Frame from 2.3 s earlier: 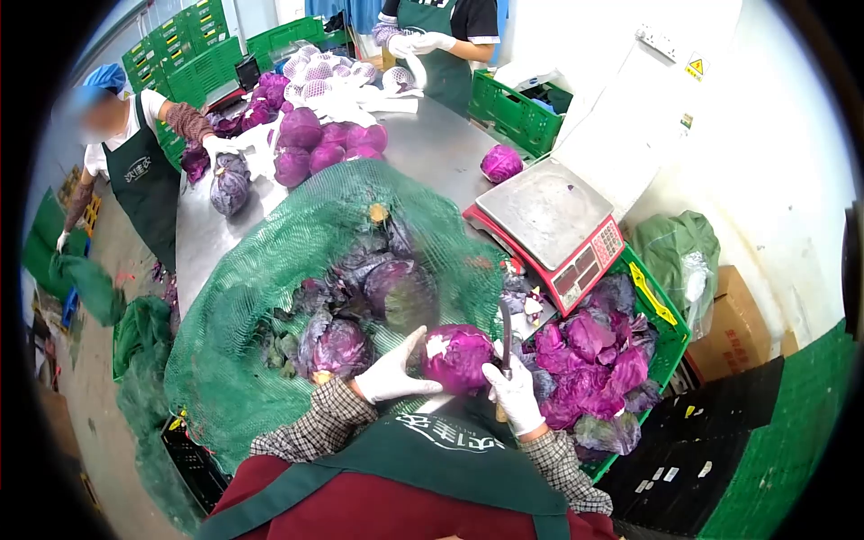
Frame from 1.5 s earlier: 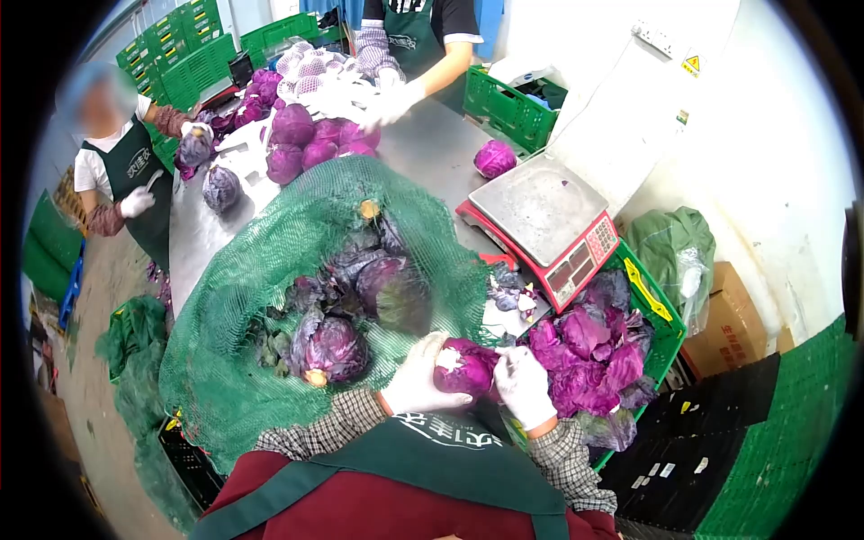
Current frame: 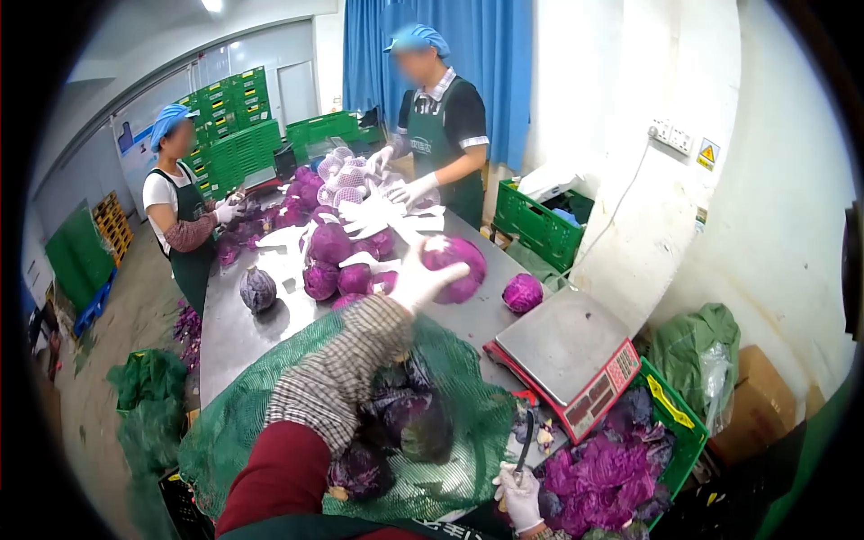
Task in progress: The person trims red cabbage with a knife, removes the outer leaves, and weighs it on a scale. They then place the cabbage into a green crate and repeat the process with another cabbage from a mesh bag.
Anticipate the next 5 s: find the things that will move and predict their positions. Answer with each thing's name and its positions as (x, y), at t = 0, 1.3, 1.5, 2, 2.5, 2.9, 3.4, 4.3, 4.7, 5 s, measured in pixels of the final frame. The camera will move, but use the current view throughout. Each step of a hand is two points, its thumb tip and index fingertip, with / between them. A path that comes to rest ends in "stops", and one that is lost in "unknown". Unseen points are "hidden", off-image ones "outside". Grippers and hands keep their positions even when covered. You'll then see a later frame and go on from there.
trimmed bright purple cabbage: (452, 269) (422, 271) stops
red cabbage with dark outer leaves: (419, 425) (419, 425) (419, 425) (419, 425) (419, 425) (416, 431) (423, 463) (514, 478) (520, 474) (525, 473)
curved knife with wooden handle: (522, 454) (511, 443) (513, 439) (512, 437) (497, 449) (451, 391) (462, 451) (566, 485) (547, 501) (546, 500)
left hand: (464, 273)/(433, 239) (379, 306)/(380, 292) (323, 408)/(310, 392) (345, 402)/(341, 392) (391, 387)/(373, 370) (414, 438)/(403, 396) (433, 499)/(397, 449) (524, 508)/(526, 442) (529, 502)/(528, 439) (535, 501)/(529, 441)
right hand: (503, 474)/(503, 471) (498, 455)/(499, 456) (497, 457)/(498, 457) (499, 454)/(499, 455) (472, 473)/(472, 465) (441, 421)/(439, 416) (462, 484)/(454, 476) (540, 503)/(539, 504) (541, 518)/(547, 514) (543, 507)/(548, 507)

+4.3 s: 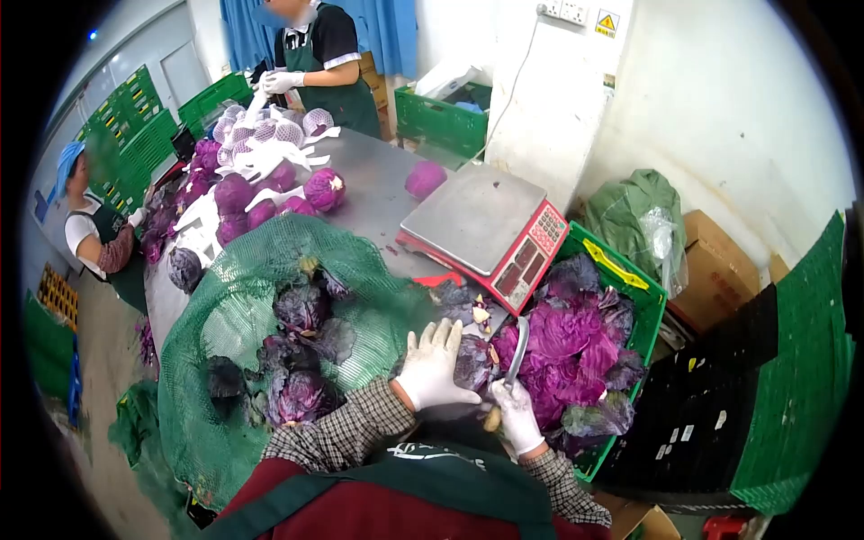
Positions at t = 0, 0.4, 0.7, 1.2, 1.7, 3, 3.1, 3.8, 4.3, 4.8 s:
red cabbage with dark outer leaves: (458, 364) (463, 359) (468, 357) (473, 347) (417, 356) (430, 366) (432, 365) (436, 370) (430, 367) (397, 387)
curved knife with wooden handle: (516, 362) (498, 383) (499, 382) (503, 361) (508, 339) (483, 345) (488, 347) (457, 351) (486, 341) (487, 335)
left hand: (474, 395)/(452, 321) (479, 387)/(455, 317) (485, 385)/(457, 320) (492, 371)/(459, 328) (410, 374)/(388, 331) (396, 370)/(394, 361) (382, 364)/(379, 361) (449, 395)/(423, 337) (438, 393)/(409, 338) (401, 415)/(368, 355)
right hand: (495, 387)/(494, 389) (498, 403)/(504, 397) (497, 391)/(503, 390) (508, 363)/(514, 359) (504, 352)/(504, 359) (468, 366)/(468, 355) (474, 366)/(472, 358) (464, 379)/(466, 352) (484, 365)/(484, 352) (491, 349)/(486, 365)

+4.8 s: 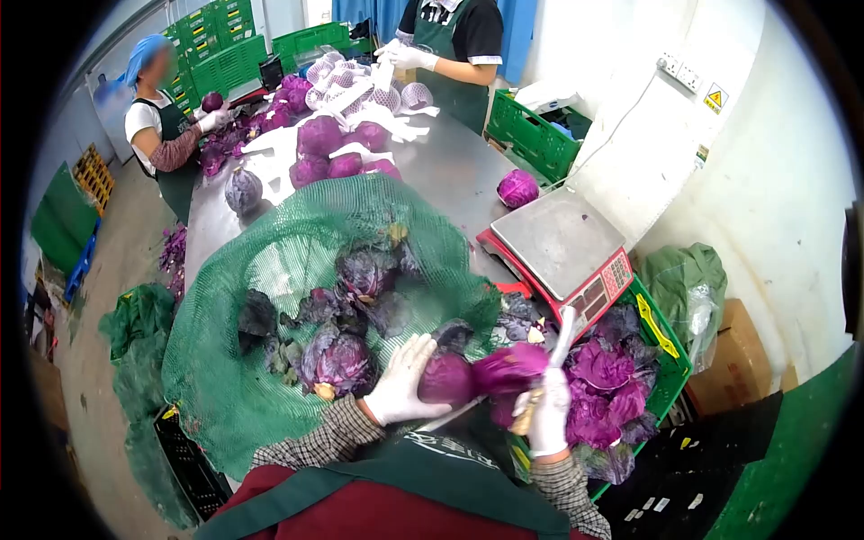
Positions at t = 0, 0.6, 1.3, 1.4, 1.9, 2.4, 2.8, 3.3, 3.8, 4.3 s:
red cabbage with dark outer leaves: (444, 379) (468, 391) (455, 376) (458, 377) (464, 376) (477, 375) (445, 368) (466, 382) (451, 378) (472, 391)
curved knife with wooden handle: (555, 356) (504, 357) (482, 354) (483, 355) (485, 353) (505, 357) (575, 362) (503, 358) (557, 352) (492, 354)
left hand: (445, 408)/(433, 341) (461, 418)/(479, 347) (470, 406)/(454, 340) (472, 407)/(460, 341) (478, 406)/(469, 341) (492, 402)/(484, 341) (451, 393)/(429, 333) (470, 408)/(469, 346) (449, 406)/(445, 339) (474, 415)/(472, 350)
right hand: (554, 371)/(543, 384) (489, 381)/(497, 359) (474, 384)/(488, 379) (481, 384)/(489, 378) (490, 386)/(494, 377) (506, 383)/(508, 376) (554, 381)/(556, 378) (497, 372)/(501, 366) (543, 371)/(546, 364) (485, 378)/(494, 371)

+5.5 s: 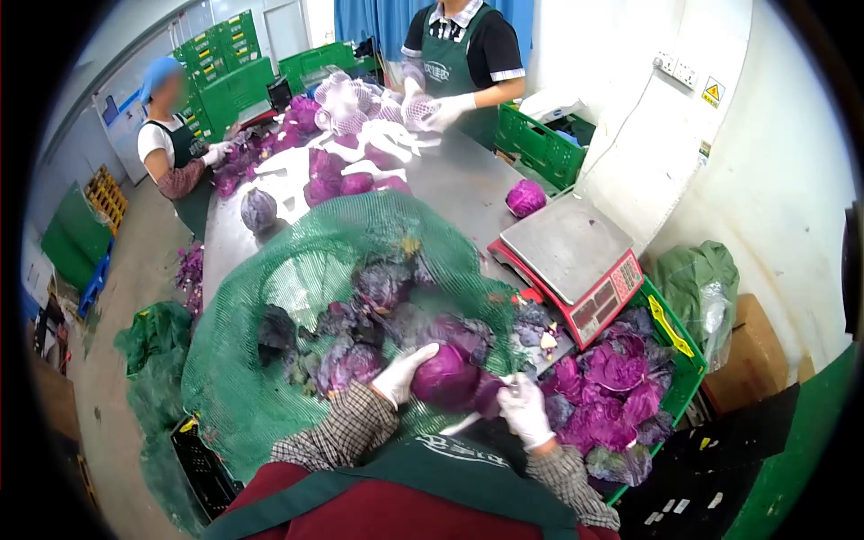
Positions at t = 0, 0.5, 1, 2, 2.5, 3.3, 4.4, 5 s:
red cabbage with dark outer leaves: (444, 375) (486, 387) (479, 368) (478, 385) (476, 382) (483, 398) (468, 377) (474, 383)
curved knife with wooden handle: (513, 367) (633, 353) (485, 362) (503, 367) (494, 372) (517, 330) (595, 351) (502, 367)
left hand: (436, 346)/(446, 348) (460, 343)/(505, 357) (460, 349)/(463, 351) (485, 417)/(468, 336) (490, 410)/(465, 345) (492, 416)/(473, 356) (475, 374)/(457, 344) (482, 388)/(462, 352)
right hand: (506, 390)/(505, 385) (623, 375)/(628, 366) (477, 389)/(494, 378) (499, 395)/(505, 373) (499, 395)/(506, 371) (526, 365)/(526, 348) (575, 370)/(591, 352) (490, 396)/(501, 377)

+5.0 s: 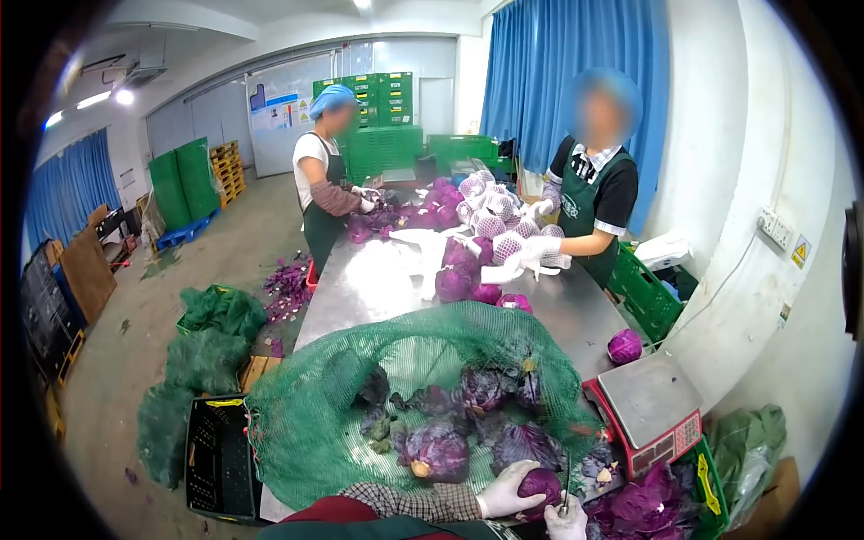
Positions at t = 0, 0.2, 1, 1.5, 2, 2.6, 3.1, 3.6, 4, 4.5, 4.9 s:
red cabbage with dark outer leaves: (537, 491) (540, 492) (538, 490) (537, 489) (536, 479) (550, 482) (542, 481) (546, 487) (546, 488) (544, 487) (529, 465)
curved knife with wooden handle: (566, 485) (572, 485) (573, 473) (572, 466) (567, 489) (571, 475) (644, 484) (582, 465) (582, 469) (576, 467) (590, 479)

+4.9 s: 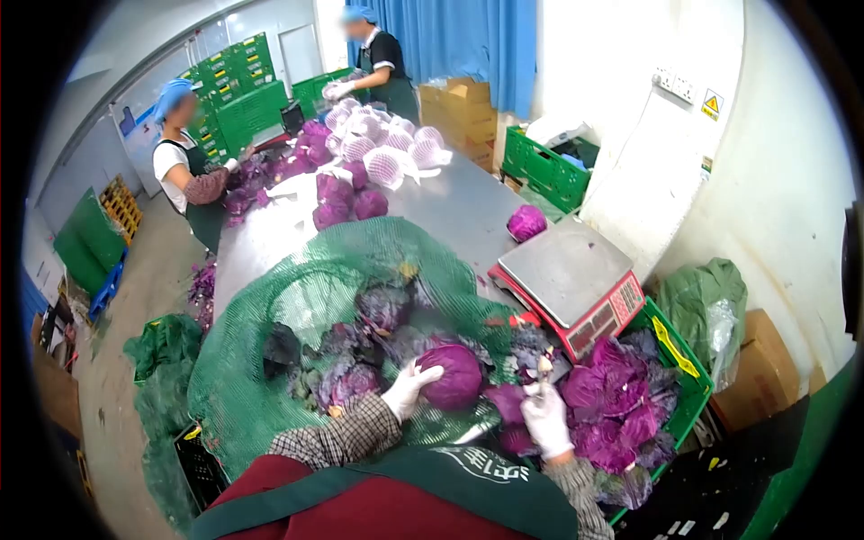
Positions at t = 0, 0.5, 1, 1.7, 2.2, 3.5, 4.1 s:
red cabbage with dark outer leaves: (448, 377) (454, 357) (465, 357) (546, 292) (560, 271) (562, 267) (565, 260)
curved knife with wooden handle: (524, 374) (547, 354) (512, 352) (546, 404) (573, 411) (564, 399) (592, 396)
left hand: (442, 371)/(447, 354) (423, 335)/(475, 347) (455, 395)/(440, 304) (556, 303)/(533, 269) (555, 289)/(532, 239) (542, 279)/(522, 236) (569, 290)/(555, 235)
right hand: (530, 402)/(530, 391) (508, 394)/(530, 353) (515, 355)/(486, 366) (533, 426)/(524, 415) (557, 422)/(551, 415) (569, 393)/(562, 388) (613, 378)/(607, 381)

